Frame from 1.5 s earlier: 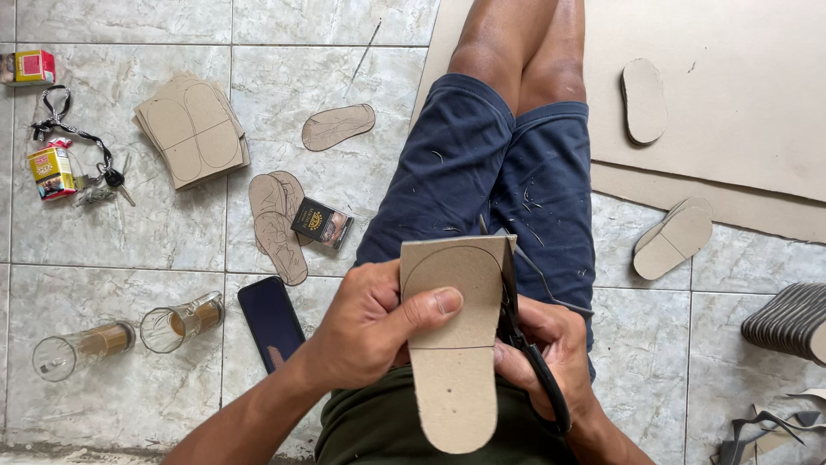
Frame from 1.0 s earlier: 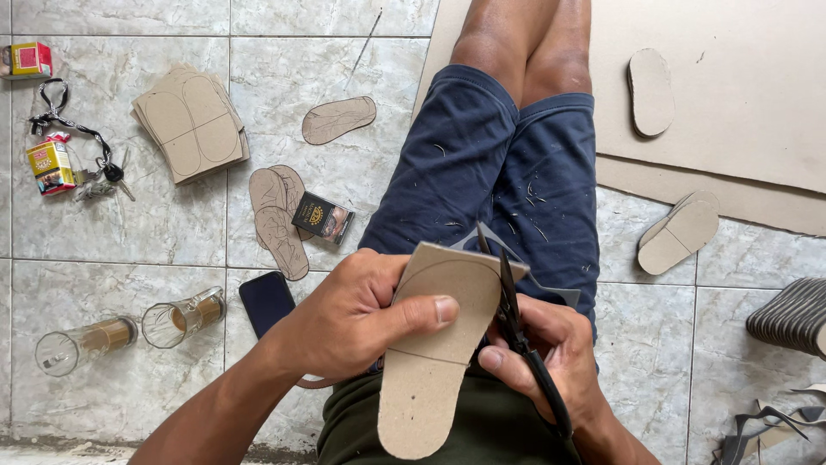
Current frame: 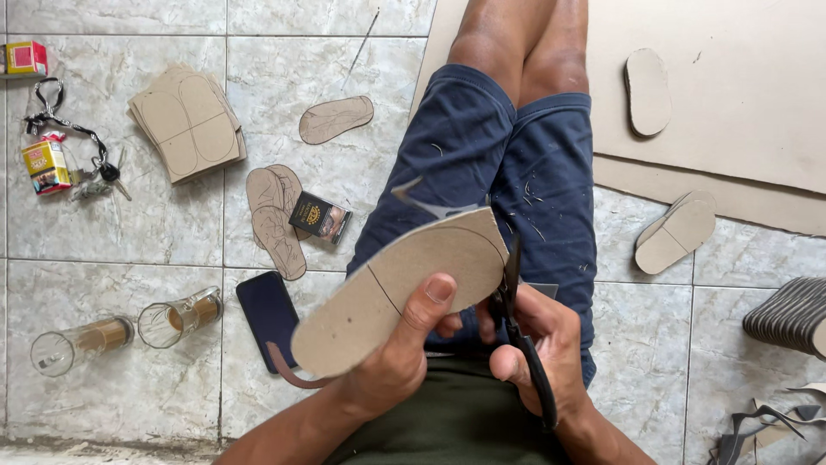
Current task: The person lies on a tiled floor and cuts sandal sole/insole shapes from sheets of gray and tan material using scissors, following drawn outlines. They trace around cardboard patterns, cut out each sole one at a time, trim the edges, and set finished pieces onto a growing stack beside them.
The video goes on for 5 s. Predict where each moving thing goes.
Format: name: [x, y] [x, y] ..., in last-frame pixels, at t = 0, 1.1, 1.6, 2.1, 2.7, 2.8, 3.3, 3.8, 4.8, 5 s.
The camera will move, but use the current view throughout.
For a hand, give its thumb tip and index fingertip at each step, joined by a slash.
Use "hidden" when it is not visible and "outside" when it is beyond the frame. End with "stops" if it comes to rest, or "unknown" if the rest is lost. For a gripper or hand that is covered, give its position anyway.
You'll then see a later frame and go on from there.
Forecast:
black scissors: [515, 325] [504, 331] [501, 340] [501, 342] [547, 292] [557, 288] [521, 304] [535, 286] [605, 381] [644, 420]
tan and gray sole: [398, 292] [378, 272] [377, 277] [382, 275] [466, 288] [473, 284] [463, 259] [450, 263] [507, 370] [526, 393]
thin gray and tan offcut: [452, 209] [474, 206] [498, 195] [480, 205] [532, 263] [532, 263] [532, 263] [532, 263] [595, 265] [584, 270]
left hand: [442, 282]/[461, 283] [420, 286]/[429, 285] [423, 301]/[424, 296] [412, 306]/[413, 307] [457, 285]/[440, 213] [429, 265]/[431, 208] [436, 272]/[453, 240] [422, 267]/[443, 239] [579, 297]/[606, 230] [567, 253]/[575, 234]
right hand: [501, 364]/[476, 300] [498, 378]/[473, 333] [492, 384]/[476, 339] [488, 401]/[493, 358] [494, 331]/[492, 301] [500, 320]/[500, 301] [481, 314]/[493, 297] [504, 304]/[503, 301] [577, 406]/[587, 389] [629, 458]/[624, 410]

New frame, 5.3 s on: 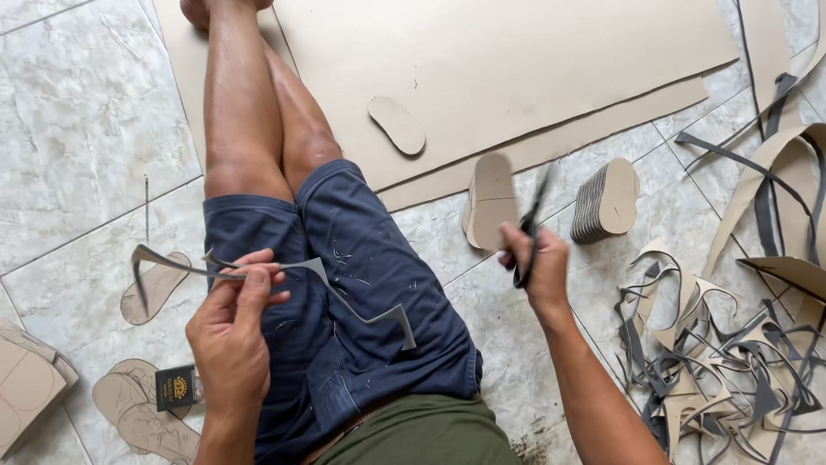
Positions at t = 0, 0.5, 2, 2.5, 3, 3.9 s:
black scissors: [529, 232] [427, 239] [333, 334] [308, 355] [309, 360] [321, 371]
tan and gray sole: [493, 201] [477, 210] stops
tan and gray sheet with sole outline: [23, 385] [23, 385] [124, 269] [219, 265] [227, 269] [236, 271]
left hand: [254, 275]/[269, 263] [513, 351]/[527, 324] [121, 351]/[156, 342] [196, 360]/[239, 362] [201, 361]/[243, 354] [205, 371]/[242, 369]
right hand: [509, 228]/[508, 237] [415, 254]/[410, 251] [336, 354]/[333, 356] [301, 398]/[295, 357] [300, 402]/[293, 367] [310, 432]/[313, 372]

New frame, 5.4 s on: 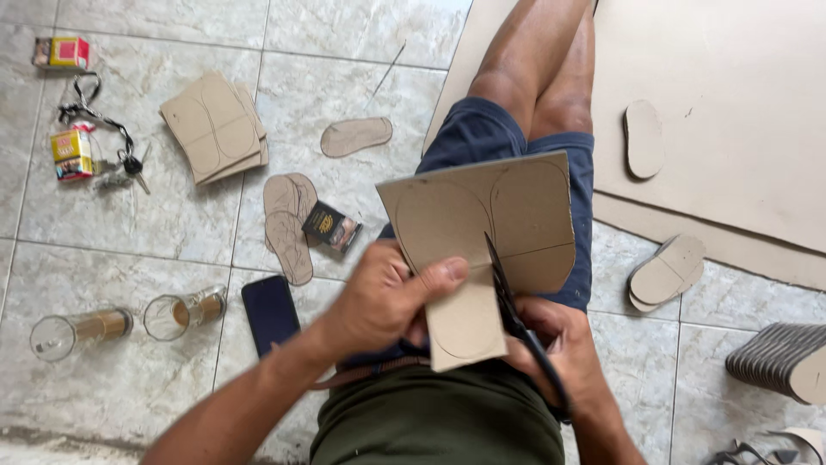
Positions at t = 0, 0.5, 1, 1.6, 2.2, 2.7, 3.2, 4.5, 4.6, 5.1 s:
black scissors: [511, 316] [514, 306] [513, 323] [514, 324] [512, 331] [516, 318] [521, 328] [515, 335] [515, 330] [521, 341]
tan and gray sheet with sole outline: [471, 252] [472, 266] [467, 302] [454, 327] [429, 340] [419, 284] [412, 298] [400, 260] [402, 261] [421, 239]
tan half sheet with sole outline: hidden hidden hidden hidden hidden [537, 264] [434, 225] [469, 194] [487, 178] [494, 181]
left hand: [464, 268]/[469, 295] [450, 256]/[457, 280] [456, 274]/[468, 286] [467, 282]/[473, 296] [454, 296]/[459, 311] [486, 284]/[479, 264] [472, 290]/[487, 305] [451, 282]/[461, 283] [451, 288]/[459, 286] [426, 255]/[428, 268]
right hand: [494, 341]/[495, 333] [482, 340]/[495, 331] [489, 334]/[492, 328] [489, 343]/[490, 324] [489, 350]/[492, 336] [489, 346]/[495, 327] [509, 362]/[493, 307] [511, 373]/[483, 330] [516, 375]/[488, 329] [517, 383]/[491, 331]

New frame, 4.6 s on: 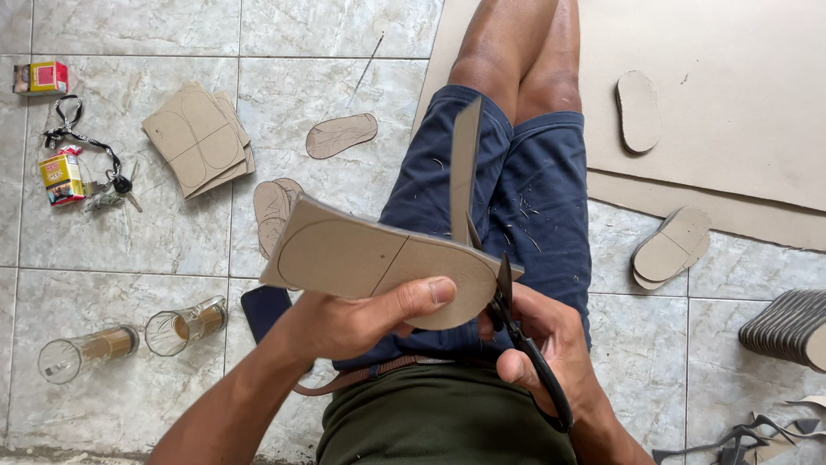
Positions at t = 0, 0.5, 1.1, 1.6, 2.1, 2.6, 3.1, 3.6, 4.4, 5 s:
black scissors: [510, 323] [516, 334] [510, 343] [514, 348] [524, 354] [518, 320] [517, 317] [511, 342] [512, 342] [572, 277]
tan and gray sheet with sole outline: [387, 262] [404, 239] [419, 254] [436, 278] [457, 297] [472, 325] [476, 339] [459, 358] [416, 367] [490, 249]
tan half sheet with sole outline: [465, 171] [472, 174] [462, 149] stops
thin gray and tan offcut: hidden hidden hidden [498, 296] [508, 288] [521, 289] [527, 302] [527, 306] [533, 302] [602, 255]
left hand: [438, 287]/[448, 283] [409, 255]/[414, 267] [422, 263]/[429, 269] [436, 288]/[455, 288] [453, 308]/[470, 301] [458, 291]/[474, 277] [461, 295]/[480, 289] [461, 309]/[478, 314] [435, 323]/[454, 332] [410, 256]/[414, 236]
right hand: [512, 371]/[485, 323] [513, 379]/[487, 324] [493, 391]/[492, 352] [484, 362]/[483, 343] [483, 361]/[481, 318] [490, 357]/[489, 324] [484, 366]/[483, 325] [489, 354]/[478, 321] [487, 373]/[486, 338] [534, 317]/[533, 285]

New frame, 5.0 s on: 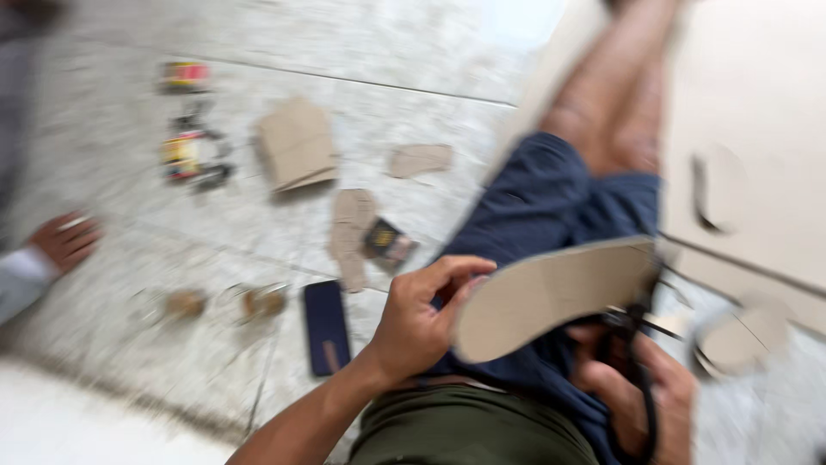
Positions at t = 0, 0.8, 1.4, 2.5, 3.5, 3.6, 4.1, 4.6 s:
black scissors: [632, 338] [624, 303] [570, 327] [591, 363] [569, 370] [565, 367] [616, 346] [595, 337]
tan and gray sheet with sole outline: [552, 292] [527, 238] [472, 274] [473, 307] [463, 262] [463, 261] [520, 321] [552, 310]
thin gray and tan offcut: [669, 323] [700, 259] hidden hidden [585, 291] [579, 290] [624, 283] [724, 305]
left hand: [477, 281]/[483, 264] [374, 221]/[367, 179] [521, 268]/[536, 274] [535, 309]/[538, 319] [515, 306]/[510, 310] [515, 306]/[502, 314] [553, 329]/[539, 239] [528, 293]/[550, 268]
right hand: [586, 369]/[588, 338] [607, 338]/[577, 293] [551, 357]/[534, 313] [590, 408]/[546, 326] [566, 419]/[536, 364] [554, 424]/[544, 378] [582, 384]/[554, 338] [561, 347]/[558, 333]

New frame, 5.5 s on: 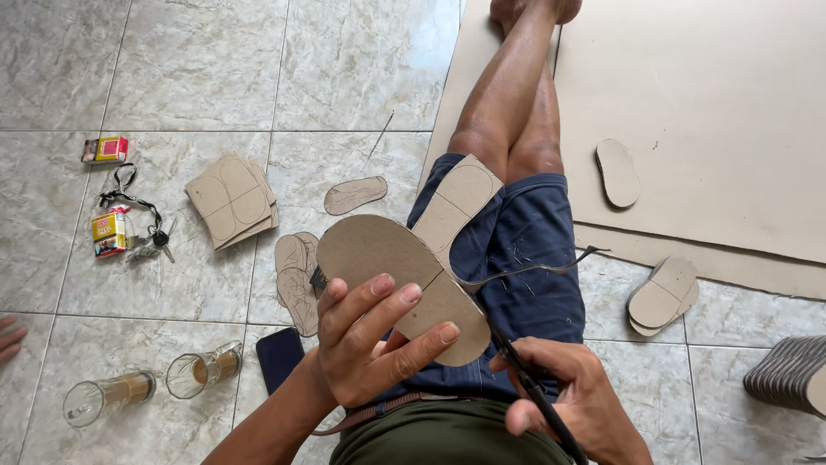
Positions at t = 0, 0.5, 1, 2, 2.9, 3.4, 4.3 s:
black scissors: [516, 364] [537, 324] [531, 335] [543, 331] [515, 325] [543, 345] [610, 342]
tan and gray sheet with sole outline: [403, 284] [459, 305] [488, 337] [401, 261] [403, 279] [402, 268] [553, 344]
left hand: [433, 322]/[456, 330] [442, 304]/[453, 280] [484, 312]/[491, 307] [446, 271]/[449, 259] [453, 294]/[458, 284] [446, 291]/[448, 270] [537, 362]/[583, 356]
right hand: [520, 422]/[507, 377] [503, 353]/[499, 335] [510, 344]/[498, 343] [513, 359]/[526, 326] [479, 367]/[528, 346] [517, 371]/[537, 359] [591, 362]/[570, 353]

